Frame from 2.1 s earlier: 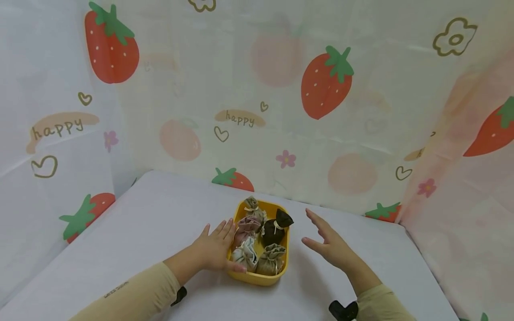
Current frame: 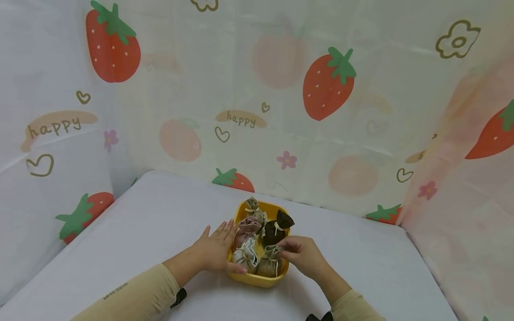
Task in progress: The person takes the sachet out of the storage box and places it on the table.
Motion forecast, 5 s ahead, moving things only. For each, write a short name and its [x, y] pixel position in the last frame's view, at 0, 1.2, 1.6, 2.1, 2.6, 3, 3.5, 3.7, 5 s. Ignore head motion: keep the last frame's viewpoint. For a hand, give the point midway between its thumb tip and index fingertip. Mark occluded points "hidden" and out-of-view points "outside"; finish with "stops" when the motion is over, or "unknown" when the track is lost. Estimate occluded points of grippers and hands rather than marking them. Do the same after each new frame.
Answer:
olive-tan drawstring sachet: [270, 262] [297, 246] [315, 245] [333, 245] [341, 249] [341, 252] [341, 252] [341, 252] [341, 241]
right hand: [272, 245] [299, 227] [316, 227] [332, 228] [338, 229] [338, 233] [338, 233] [339, 229] [305, 208]

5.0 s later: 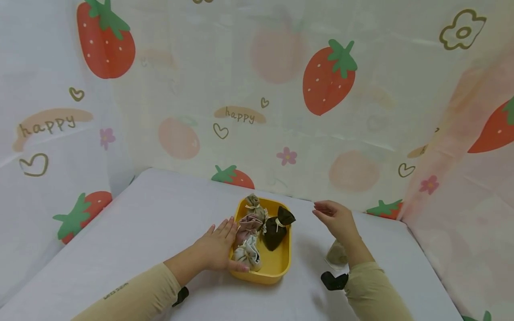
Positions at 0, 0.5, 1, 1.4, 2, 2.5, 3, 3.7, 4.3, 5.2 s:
dark brown drawstring sachet: [276, 230] [276, 230] [276, 230] [275, 230] [272, 230] [272, 230] [271, 232] [272, 233] [274, 226] [303, 230]
right hand: [306, 205] [291, 209] [286, 212] [284, 214] [276, 211] [270, 212] [270, 216] [271, 215] [275, 208] [304, 212]

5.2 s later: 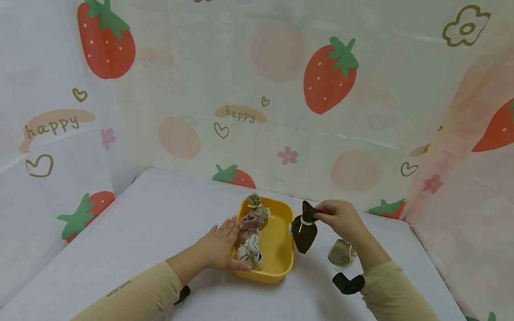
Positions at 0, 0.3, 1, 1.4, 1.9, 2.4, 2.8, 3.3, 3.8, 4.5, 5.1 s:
dark brown drawstring sachet: [304, 230] [311, 237] [314, 246] [314, 249] [314, 250] [312, 249] [302, 247] stops
right hand: [305, 211] [312, 217] [317, 228] [317, 229] [316, 232] [316, 227] [317, 221] [310, 213] [292, 209] [265, 215] [251, 229]

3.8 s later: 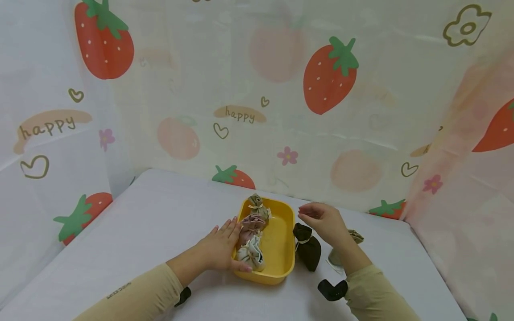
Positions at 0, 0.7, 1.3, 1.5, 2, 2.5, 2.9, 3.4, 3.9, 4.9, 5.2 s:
white drawstring sachet: [251, 254] [251, 254] [251, 254] [251, 254] [249, 259] [249, 260] [249, 260] [249, 259] [252, 257] [272, 234] [285, 228]
right hand: [292, 210] [265, 216] [251, 231] [250, 236] [248, 248] [249, 255] [248, 259] [249, 255] [253, 240] [278, 219] [290, 213]

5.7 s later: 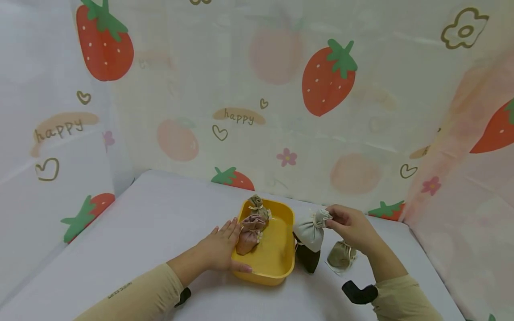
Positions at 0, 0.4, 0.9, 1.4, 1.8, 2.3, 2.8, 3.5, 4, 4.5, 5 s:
white drawstring sachet: [310, 230] [330, 239] [340, 251] [337, 260] [333, 265] [332, 265] [331, 264] [331, 264] [331, 264] [331, 264] hidden
right hand: [315, 217] [333, 223] [343, 234] [339, 244] [330, 250] [330, 248] [337, 241] [331, 226] [311, 214] [287, 210] [266, 208]

